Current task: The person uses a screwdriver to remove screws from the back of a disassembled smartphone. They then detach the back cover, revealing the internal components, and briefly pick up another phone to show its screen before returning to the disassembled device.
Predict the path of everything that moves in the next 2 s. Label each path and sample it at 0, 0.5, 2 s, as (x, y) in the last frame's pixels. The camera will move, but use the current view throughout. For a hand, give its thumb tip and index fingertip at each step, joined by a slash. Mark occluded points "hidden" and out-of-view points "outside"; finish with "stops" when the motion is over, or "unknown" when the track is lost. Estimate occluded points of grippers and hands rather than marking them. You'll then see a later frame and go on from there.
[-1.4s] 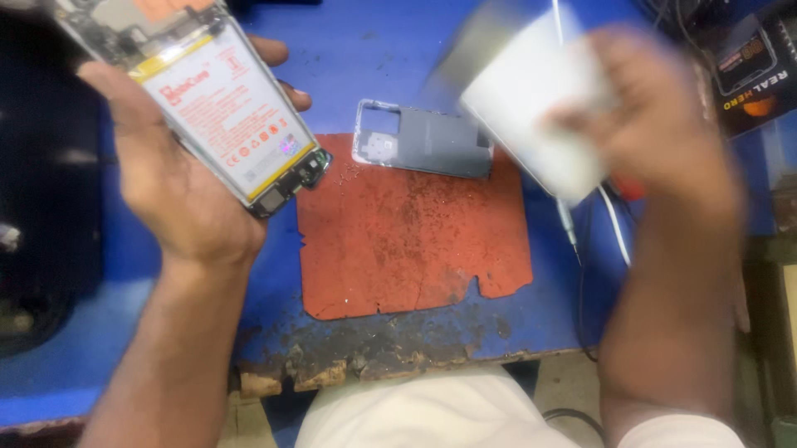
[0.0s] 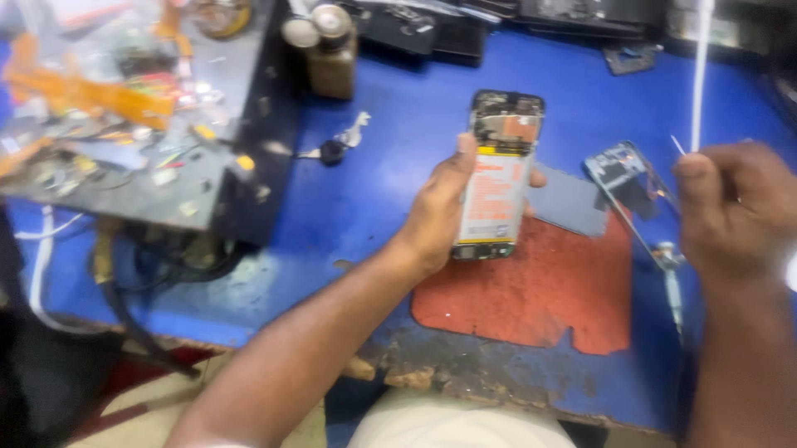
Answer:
disassembled smartphone with exposed battery: (497, 174) (488, 195) (463, 140)
left hand: (460, 136)/(526, 144) (436, 121)/(499, 134) (417, 105)/(490, 118)
right hand: (687, 165)/(691, 180) (416, 143)/(416, 123) (553, 154)/(563, 154)

